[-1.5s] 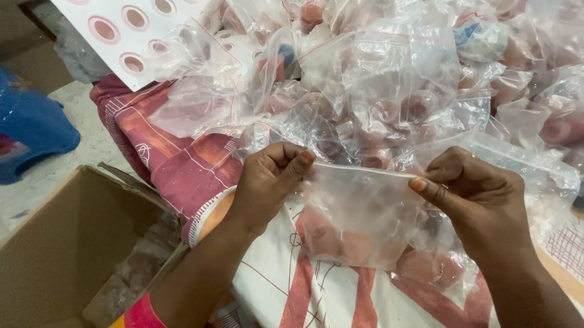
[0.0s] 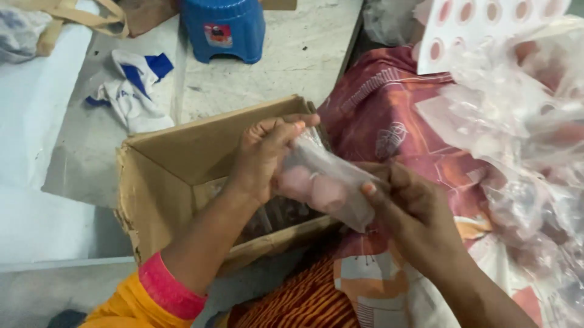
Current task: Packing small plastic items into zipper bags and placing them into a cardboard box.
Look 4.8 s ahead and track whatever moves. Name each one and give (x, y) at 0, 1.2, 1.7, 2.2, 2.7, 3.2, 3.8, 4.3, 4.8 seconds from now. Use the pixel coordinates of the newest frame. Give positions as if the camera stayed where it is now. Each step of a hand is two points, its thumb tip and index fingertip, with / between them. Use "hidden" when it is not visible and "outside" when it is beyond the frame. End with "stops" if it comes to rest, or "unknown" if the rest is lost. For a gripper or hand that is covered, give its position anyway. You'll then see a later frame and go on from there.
clear zipper bag with pinkish pieces: (324, 184) (272, 205) (271, 205) hidden hidden hidden hidden hidden hidden
left hand: (297, 125)/(297, 141) (273, 197)/(266, 202) (272, 195)/(260, 194) (350, 158)/(357, 145) outside outside outside outside outside
right hand: (366, 187)/(353, 174) (308, 155)/(318, 142) (310, 160)/(318, 151) (381, 150)/(392, 138) outside outside outside outside outside

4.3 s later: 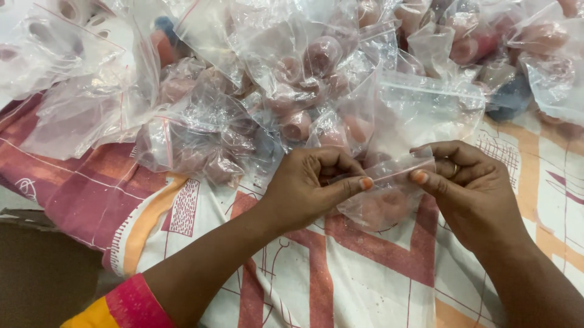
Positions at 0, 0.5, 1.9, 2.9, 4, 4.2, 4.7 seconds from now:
small red-striped zipper bag with two pink pieces: (383, 191) (388, 190) (404, 198) (391, 189) (379, 173) (377, 179) (327, 184)
left hand: (365, 186)/(363, 181) (362, 174)/(355, 147) (385, 196)/(379, 189) (372, 180)/(369, 180) (355, 180)/(362, 142) (347, 170)/(354, 157) (302, 160)/(308, 148)
right hand: (424, 171)/(417, 151) (427, 169)/(433, 137) (415, 188)/(414, 178) (420, 171)/(428, 166) (408, 191)/(411, 151) (410, 185)/(407, 164) (375, 166)/(364, 174)

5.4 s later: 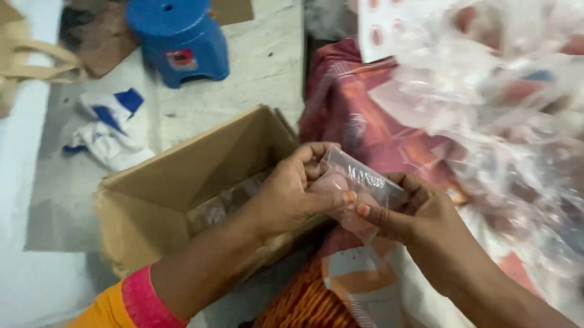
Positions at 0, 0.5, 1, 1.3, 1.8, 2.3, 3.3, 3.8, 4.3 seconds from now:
small red-striped zipper bag with two pink pieces: (356, 191) (234, 174) (278, 195) (274, 191) (262, 178) hidden hidden hidden hidden
left hand: (345, 194)/(339, 153) (239, 175)/(236, 169) (286, 205)/(279, 200) (278, 194)/(277, 191) (256, 184)/(255, 173) (315, 133)/(321, 98) outside outside outside
right hand: (365, 210)/(363, 194) (241, 170)/(263, 145) (279, 193)/(283, 188) (271, 188)/(274, 187) (261, 180)/(265, 176) (321, 139)/(324, 126) outside outside outside

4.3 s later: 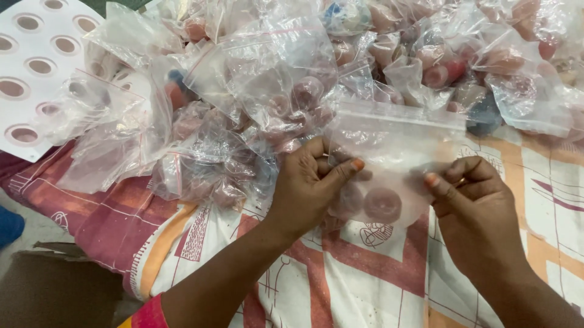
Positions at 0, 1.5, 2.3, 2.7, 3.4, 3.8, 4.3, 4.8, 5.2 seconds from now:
large zipper bag with two dark mauve pieces: (391, 166) (395, 178) (379, 181) (370, 184) (110, 235) outside outside (32, 308) (27, 300)
left hand: (358, 166)/(355, 164) (353, 164)/(345, 156) (365, 183)/(344, 133) (356, 210)/(325, 133) (160, 229)/(174, 205) (107, 257)/(123, 235) outside/(20, 312) (103, 307)/(100, 306) (104, 308)/(92, 310)
right hand: (437, 178)/(449, 175) (452, 183)/(451, 175) (448, 171)/(416, 172) (398, 207)/(398, 169) (195, 239)/(214, 187) (139, 263)/(161, 208) outside/(29, 263) (17, 284)/(48, 260) (21, 298)/(39, 277)

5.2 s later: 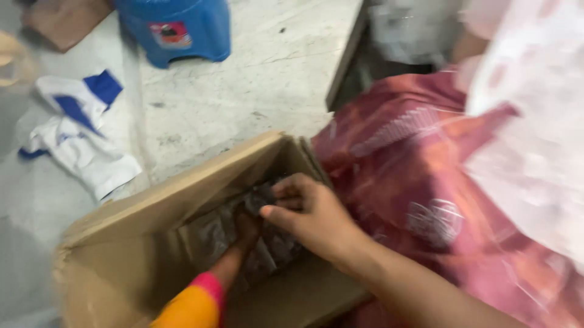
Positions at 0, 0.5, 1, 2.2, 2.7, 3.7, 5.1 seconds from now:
left hand: (241, 212)/(230, 202) outside/(527, 290) outside outside outside outside outside
right hand: (265, 211)/(275, 191) outside outside outside outside outside outside

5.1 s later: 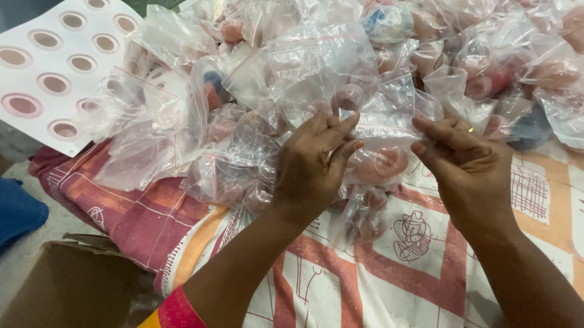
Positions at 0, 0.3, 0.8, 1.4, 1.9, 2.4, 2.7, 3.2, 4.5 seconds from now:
small red-striped zipper bag with peach pieces: (380, 150) (378, 155) (381, 157) (372, 165) (374, 157) (354, 180) (334, 194) (120, 279) (172, 278)
left hand: (359, 144)/(359, 116) (355, 139)/(353, 124) (360, 137)/(350, 132) (344, 125)/(344, 137) (366, 145)/(357, 123) (356, 196)/(350, 155) (319, 213)/(314, 173) (15, 299)/(50, 285) (163, 278)/(160, 277)
right hand: (416, 148)/(417, 121) (415, 146)/(410, 131) (420, 143)/(420, 140) (423, 133)/(409, 137) (428, 131)/(417, 138) (390, 165)/(382, 164) (355, 187)/(349, 180) (100, 300)/(124, 274) (62, 265)/(83, 246)

